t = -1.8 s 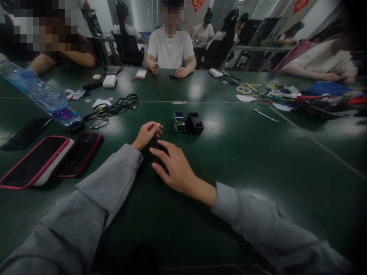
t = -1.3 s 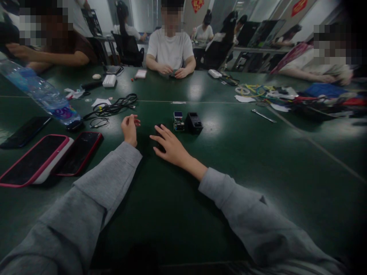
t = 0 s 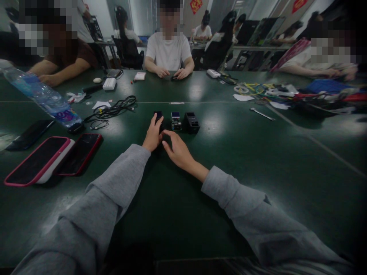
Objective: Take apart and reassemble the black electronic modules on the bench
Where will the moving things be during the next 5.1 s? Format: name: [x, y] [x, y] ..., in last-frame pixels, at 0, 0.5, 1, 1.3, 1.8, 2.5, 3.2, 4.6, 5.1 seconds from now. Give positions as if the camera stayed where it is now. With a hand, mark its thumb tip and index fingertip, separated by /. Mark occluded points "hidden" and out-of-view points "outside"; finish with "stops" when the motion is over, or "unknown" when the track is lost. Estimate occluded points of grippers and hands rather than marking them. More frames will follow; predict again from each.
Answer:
black module casing: [159, 122] [144, 112] [144, 122] stops
left hand: [163, 131]/[165, 117] [153, 125]/[151, 112] [147, 131]/[149, 119] [148, 132]/[148, 120] [148, 131]/[148, 119] [156, 135]/[162, 127] [143, 126]/[148, 121] [143, 125]/[148, 124] [154, 131]/[161, 126]
right hand: [163, 143]/[162, 132] [166, 140]/[165, 131] [166, 140]/[164, 131] [172, 136]/[170, 127] [189, 128]/[190, 120] [182, 133]/[179, 123] [188, 131]/[188, 119] [184, 134]/[180, 123] [184, 134]/[181, 122]

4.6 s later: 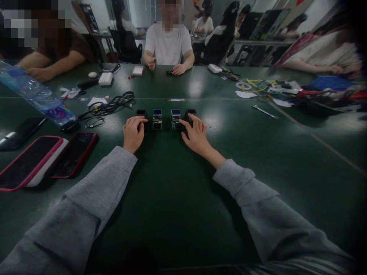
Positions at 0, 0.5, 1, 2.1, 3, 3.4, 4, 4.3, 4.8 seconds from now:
left hand: [142, 123]/[147, 122] [153, 130]/[161, 124] [154, 131]/[162, 125] [132, 122]/[135, 117] stops
right hand: [185, 133]/[180, 121] [184, 133]/[181, 120] [183, 133]/[178, 122] [190, 127]/[192, 115] stops

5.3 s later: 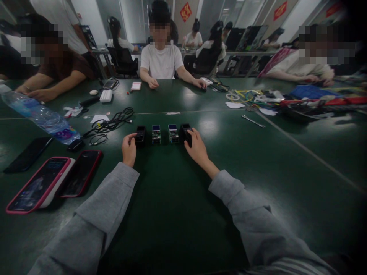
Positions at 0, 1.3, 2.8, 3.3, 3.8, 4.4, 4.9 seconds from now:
black module casing: [186, 134] [187, 134] [334, 204] stops
green circuit board with small screen: [173, 134] [173, 134] [173, 134] [174, 132] [179, 137] stops
right hand: [186, 141]/[187, 131] [191, 136]/[191, 132] unknown

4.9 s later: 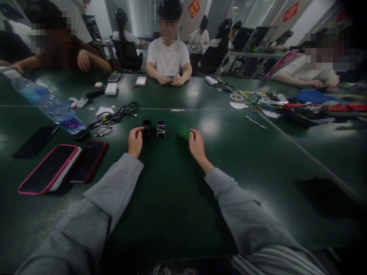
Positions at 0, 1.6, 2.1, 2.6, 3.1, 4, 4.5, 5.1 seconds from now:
black module casing: [146, 129] [146, 129] [146, 129] [146, 129] [146, 129] [151, 130] [163, 134] [171, 139]
black module casing: [328, 197] [328, 197] [243, 183] [191, 175] [156, 169] stops
green circuit board with small screen: [184, 133] hidden hidden hidden [155, 167] stops
green circuit board with small screen: [161, 129] [161, 129] [161, 129] [161, 129] [161, 129] [169, 133] [180, 137] [181, 136]
left hand: [140, 132]/[143, 129] [140, 132]/[143, 129] [139, 132]/[143, 129] [140, 131]/[144, 129] [141, 131]/[145, 129] [147, 133]/[148, 130] [159, 140]/[160, 135] [163, 149]/[170, 141]

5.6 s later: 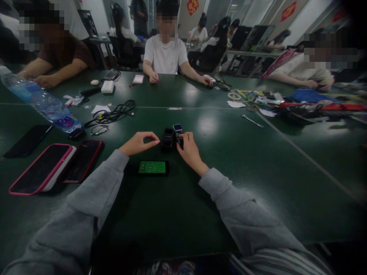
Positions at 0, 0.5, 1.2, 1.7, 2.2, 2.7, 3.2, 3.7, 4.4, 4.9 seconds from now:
black module casing: [153, 169] [154, 168] [145, 133] stops
green circuit board with small screen: [152, 167] [154, 165] [145, 130] stops
green circuit board with small screen: [178, 134] [178, 134] [178, 134] [179, 134] [181, 133] [181, 134] [179, 134] [178, 135] [292, 179] [319, 191]
left hand: [159, 143]/[159, 143] [148, 164]/[159, 163] [165, 149]/[170, 146] [165, 146]/[169, 141] stops
right hand: [180, 144]/[179, 137] [179, 144]/[179, 137] [179, 144]/[178, 137] [178, 144]/[178, 138] [180, 141]/[181, 136] [185, 138]/[185, 135] [181, 139]/[181, 135] [178, 144]/[177, 138] [292, 192]/[294, 180] [271, 173]/[292, 160]

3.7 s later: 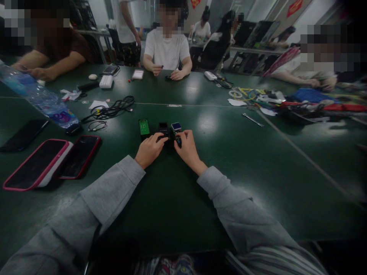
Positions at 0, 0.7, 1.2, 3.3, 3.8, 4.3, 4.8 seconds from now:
black module casing: [163, 131] [163, 131] [163, 131] hidden hidden [288, 174] [195, 150]
green circuit board with small screen: [177, 132] [291, 178] [318, 191] [318, 191] hidden hidden hidden
left hand: [163, 144]/[167, 138] [163, 144]/[167, 138] [163, 145]/[167, 138] [162, 147]/[164, 151] [136, 145]/[139, 137] [110, 145]/[98, 131] [155, 144]/[154, 132]
right hand: [177, 141]/[176, 135] [289, 191]/[292, 179] [270, 172]/[291, 159] unknown

